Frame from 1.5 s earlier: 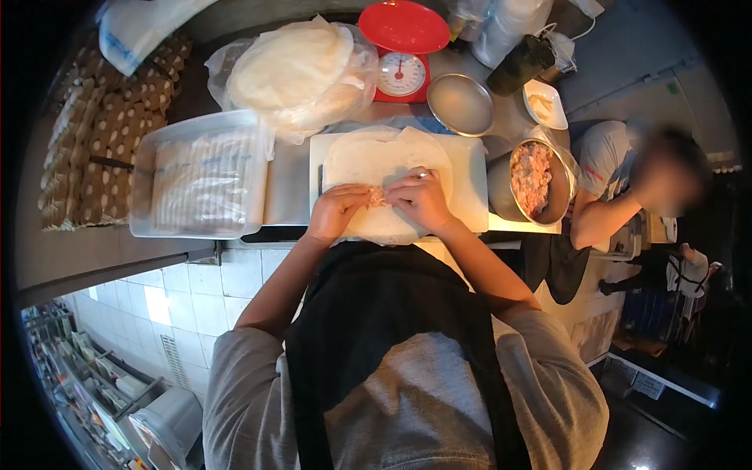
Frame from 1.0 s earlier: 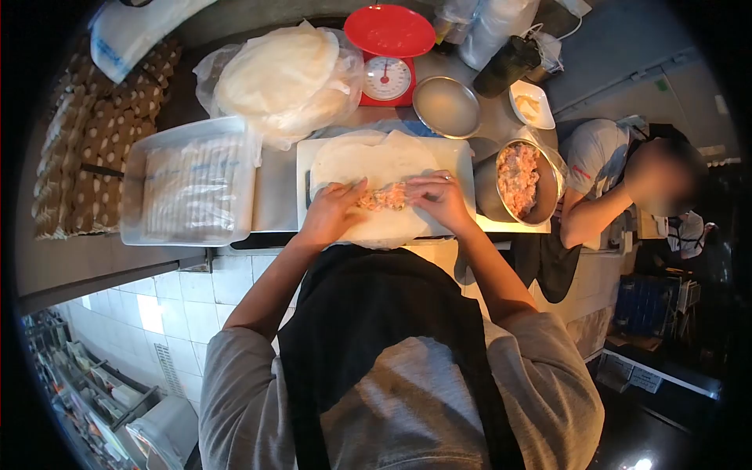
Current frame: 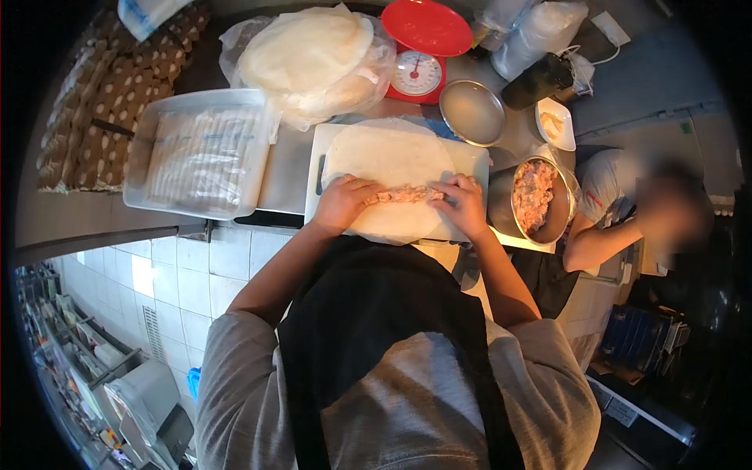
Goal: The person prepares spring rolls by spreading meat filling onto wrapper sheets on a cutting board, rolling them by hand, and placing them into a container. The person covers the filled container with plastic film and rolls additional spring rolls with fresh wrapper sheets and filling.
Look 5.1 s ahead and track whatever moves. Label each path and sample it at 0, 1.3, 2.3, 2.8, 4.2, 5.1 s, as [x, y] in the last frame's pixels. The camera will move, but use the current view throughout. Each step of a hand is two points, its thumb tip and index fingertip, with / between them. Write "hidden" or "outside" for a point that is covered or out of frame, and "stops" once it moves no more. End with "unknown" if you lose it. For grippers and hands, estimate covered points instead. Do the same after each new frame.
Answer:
portion of meat filling: [399, 195] [397, 191] [416, 195] [397, 195] [411, 195] [410, 196]
left hand: [371, 202]/[381, 187] [391, 206]/[398, 187] [406, 204]/[412, 188] [359, 207]/[362, 185] [417, 205]/[424, 189] [360, 201]/[365, 185]
right hand: [434, 206]/[433, 189] [410, 198]/[410, 190] [441, 205]/[443, 188] [443, 210]/[443, 190] [428, 206]/[430, 192] [448, 210]/[450, 193]

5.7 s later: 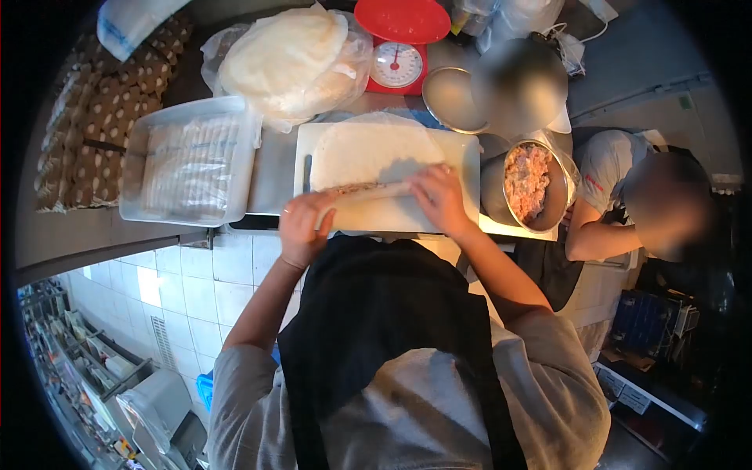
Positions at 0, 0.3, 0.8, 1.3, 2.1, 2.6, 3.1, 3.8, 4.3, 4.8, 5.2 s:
spring roll wrapper: [374, 170] [374, 151] [383, 160] [385, 159] [381, 176] [380, 171] [377, 176] [375, 177] [380, 177] [380, 174] [378, 171]
left hand: [330, 210]/[332, 194] [371, 204]/[379, 180] [376, 199]/[379, 182] [370, 205]/[376, 186] [355, 211]/[356, 195] [369, 213]/[368, 196] [365, 213]/[369, 195] [363, 213]/[360, 193] [370, 219]/[371, 200] [354, 188]/[361, 169] [366, 211]/[371, 172]
right hand: [411, 190]/[409, 184] [412, 166]/[408, 157] [403, 200]/[402, 192] [385, 201]/[384, 194] [415, 207]/[415, 193] [397, 210]/[395, 197] [383, 215]/[380, 194] [411, 214]/[412, 193] [391, 218]/[389, 201] [409, 176]/[408, 162] [397, 210]/[389, 175]

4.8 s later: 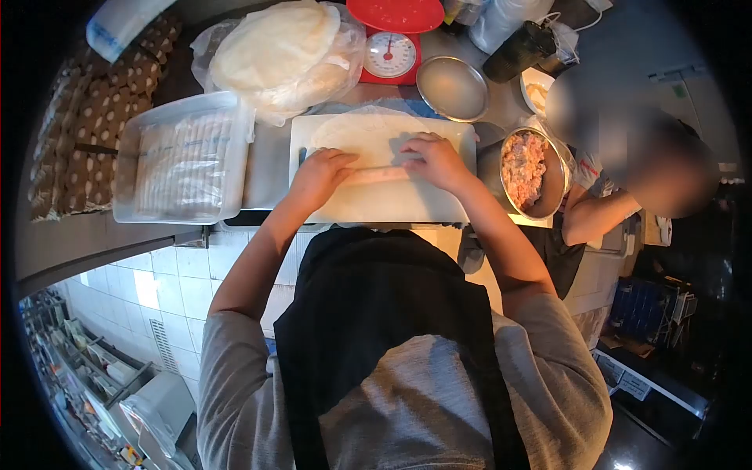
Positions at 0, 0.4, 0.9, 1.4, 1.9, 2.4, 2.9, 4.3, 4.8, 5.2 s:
spring roll wrapper: [376, 164] [373, 160] [380, 145] [386, 154] [378, 159] [385, 160] [371, 163] [358, 165] [377, 161] [371, 160]
left hand: [351, 179]/[356, 160] [363, 202]/[366, 163] [366, 165]/[374, 136] [356, 170]/[363, 152] [345, 171]/[354, 155] [360, 179]/[366, 152] [340, 181]/[338, 154] [326, 185]/[320, 164] [363, 178]/[367, 164] [361, 179]/[364, 168]
right hand: [406, 166]/[404, 151] [394, 200]/[386, 165] [390, 166]/[384, 135] [417, 164]/[406, 147] [409, 167]/[409, 155] [429, 113]/[440, 94] [393, 167]/[409, 137] [417, 111]/[432, 89] [404, 168]/[417, 138] [370, 167]/[383, 134]

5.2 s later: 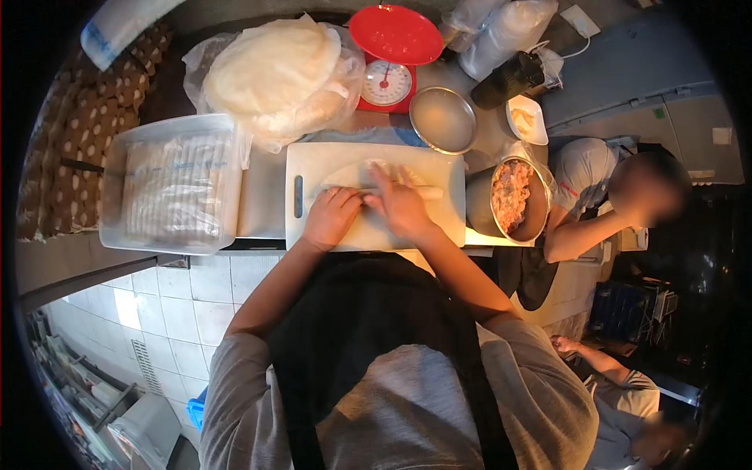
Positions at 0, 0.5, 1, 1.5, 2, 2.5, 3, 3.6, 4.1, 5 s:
spring roll wrapper: [369, 192] [373, 193] [380, 177] [385, 211] [393, 203] [383, 193] [384, 197] [369, 197] [371, 197] [385, 182]
left hand: [359, 210]/[362, 199] [360, 208]/[364, 195] [365, 191]/[370, 174] [366, 225]/[369, 212] [371, 216]/[374, 198] [370, 212]/[375, 193] [374, 196]/[374, 193] [348, 189]/[351, 178] [346, 208]/[348, 200] [363, 195]/[364, 175]
right hand: [368, 198]/[380, 165] [390, 196]/[401, 170] [399, 192]/[395, 174] [406, 221]/[401, 205] [434, 156]/[441, 133] [388, 204]/[385, 183] [390, 224]/[389, 194] [393, 207]/[393, 175] [386, 213]/[381, 186] [376, 195]/[375, 171]

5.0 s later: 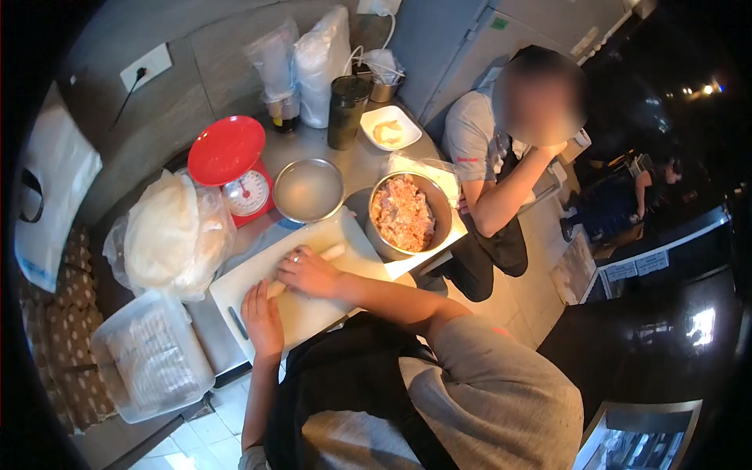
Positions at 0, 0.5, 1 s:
spring roll wrapper: [288, 276] [263, 283] [281, 290]
left hand: [276, 298]/[266, 283] [273, 313]/[270, 305] [306, 284]/[283, 290]
right hand: [290, 289]/[276, 271] [280, 293]/[273, 280] [310, 336]/[292, 299]

